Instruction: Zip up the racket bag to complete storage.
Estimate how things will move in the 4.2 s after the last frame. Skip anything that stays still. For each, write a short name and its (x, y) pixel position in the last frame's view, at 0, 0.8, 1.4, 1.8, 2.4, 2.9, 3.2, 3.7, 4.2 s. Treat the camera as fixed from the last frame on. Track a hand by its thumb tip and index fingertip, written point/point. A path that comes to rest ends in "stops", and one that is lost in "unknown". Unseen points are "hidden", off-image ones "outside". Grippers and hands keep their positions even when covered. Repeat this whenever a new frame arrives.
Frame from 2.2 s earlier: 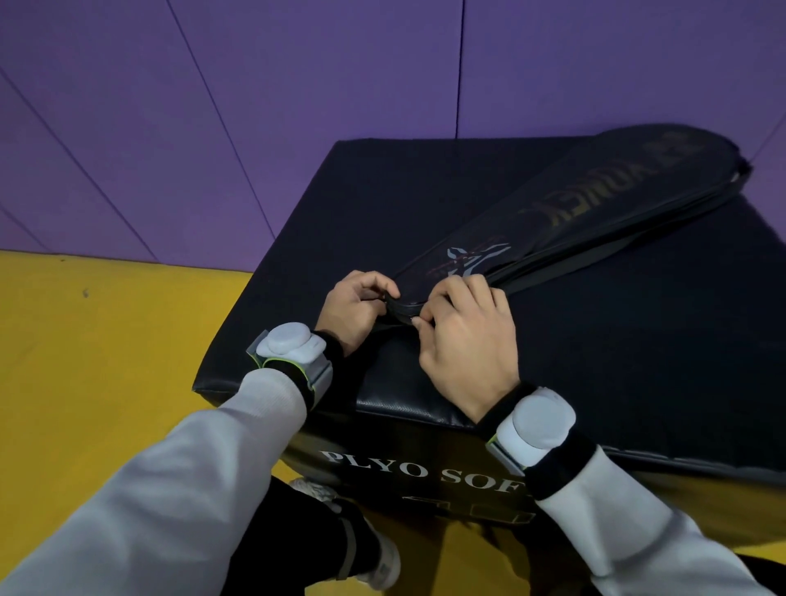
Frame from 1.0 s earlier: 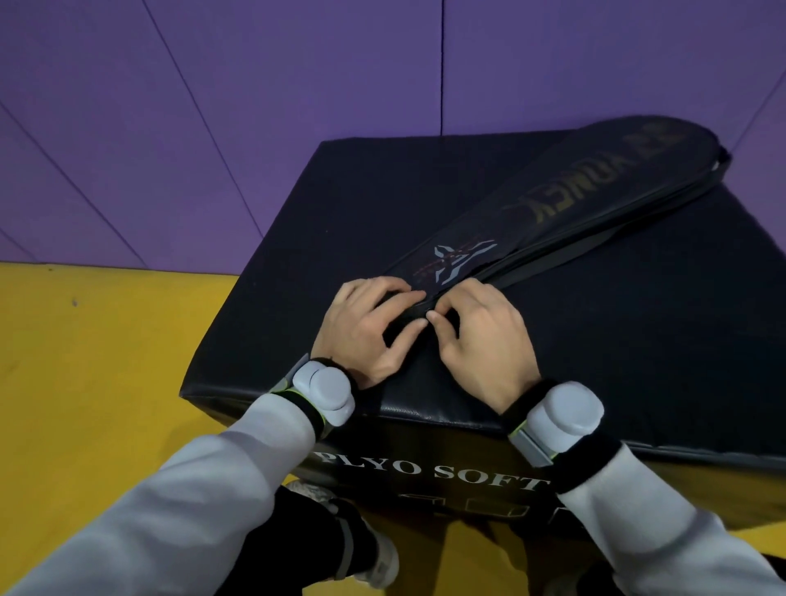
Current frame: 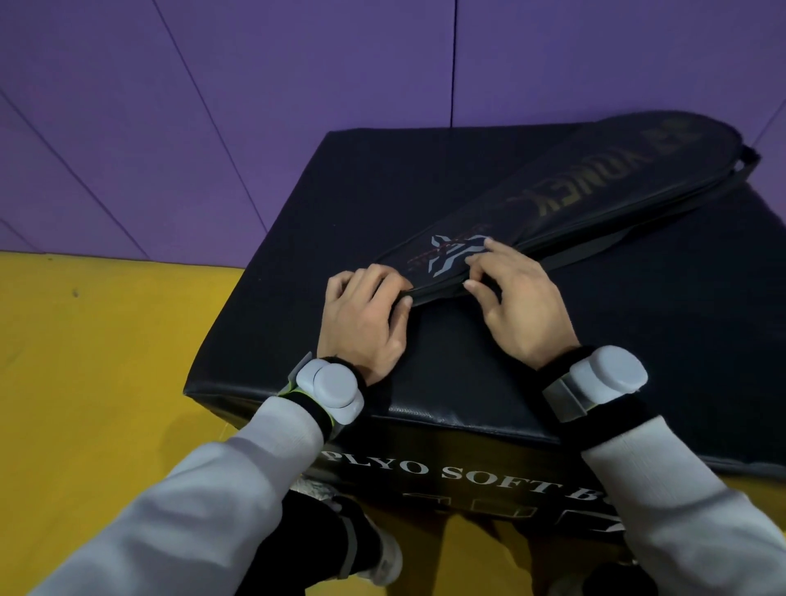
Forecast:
black Yonex racket bag: (556, 200) (522, 222) (522, 220) (507, 235) (504, 248) (508, 248) (498, 250) stops
left hand: (403, 295)/(405, 288) (397, 299)/(405, 283) (383, 295)/(399, 277) (361, 308)/(383, 273) (406, 296)/(414, 285) (403, 291)/(410, 284) (390, 286)/(394, 281) (412, 303)/(427, 276) (472, 297)/(478, 283)
right hand: (471, 284)/(476, 287) (412, 299)/(418, 302) (480, 269)/(484, 273) (456, 276)/(463, 283) (456, 299)/(463, 301) (518, 291)/(527, 296) (529, 293)/(536, 297) (515, 301)/(522, 307) (516, 300)/(525, 308)

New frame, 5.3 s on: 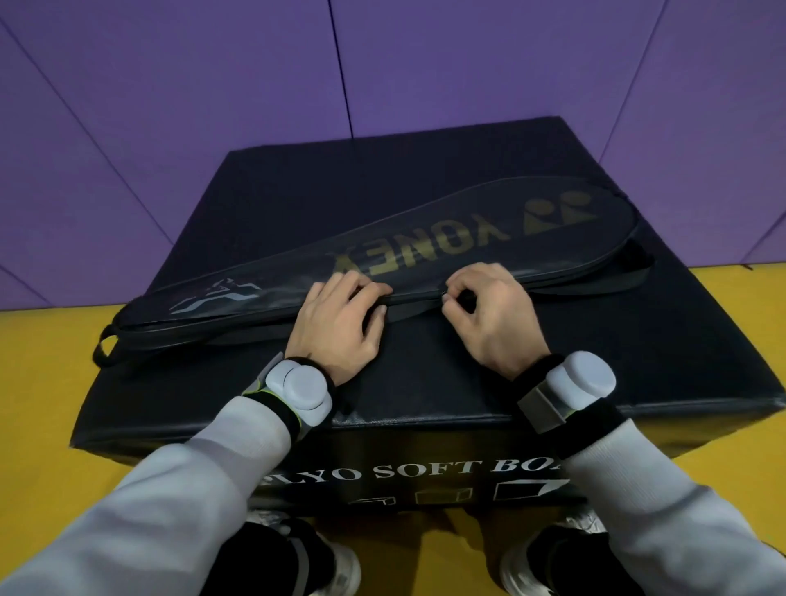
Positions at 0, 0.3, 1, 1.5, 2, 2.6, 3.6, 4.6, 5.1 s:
black Yonex racket bag: (366, 264) (330, 270) stops
left hand: (378, 305)/(383, 287) (385, 307)/(386, 292) (384, 308)/(385, 293) (380, 308)/(381, 292) (393, 314)/(395, 281) (423, 293)/(423, 290) (424, 294)/(422, 292) (426, 300)/(424, 293) (423, 305)/(422, 292)
right hand: (448, 299)/(455, 302) (414, 308)/(418, 312) (417, 302)/(425, 311) (459, 296)/(465, 306) (455, 288)/(462, 293) (456, 297)/(468, 301) (576, 277)/(581, 287) (597, 260)/(600, 259) (478, 310)/(480, 273)

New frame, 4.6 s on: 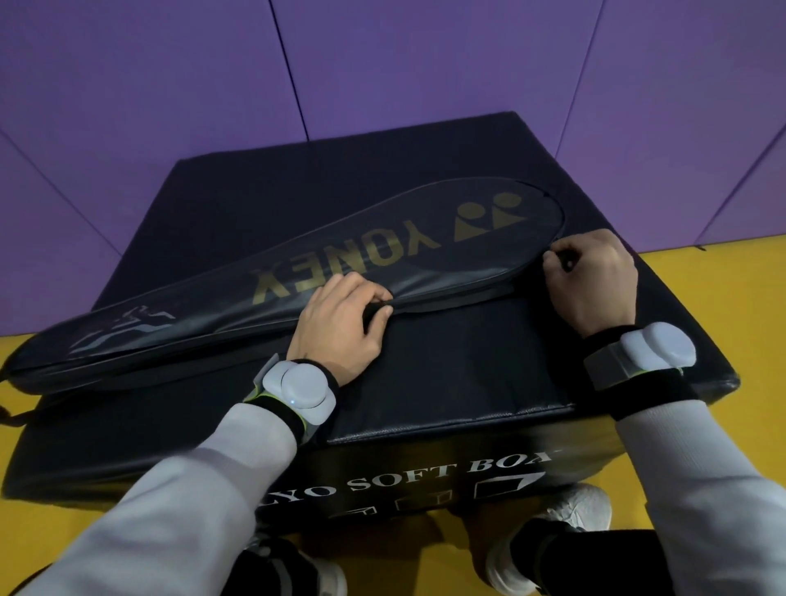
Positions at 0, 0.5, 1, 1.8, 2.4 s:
black Yonex racket bag: (292, 280) (290, 281) (288, 280) (289, 278) (324, 260)
left hand: (385, 306)/(384, 300) (383, 312)/(381, 298) (362, 318)/(358, 299) (126, 365)/(112, 349) (156, 324)/(144, 296)
right hand: (553, 255)/(556, 254) (439, 312)/(438, 275) (411, 302)/(410, 287) (417, 302)/(415, 291) (447, 290)/(446, 282)

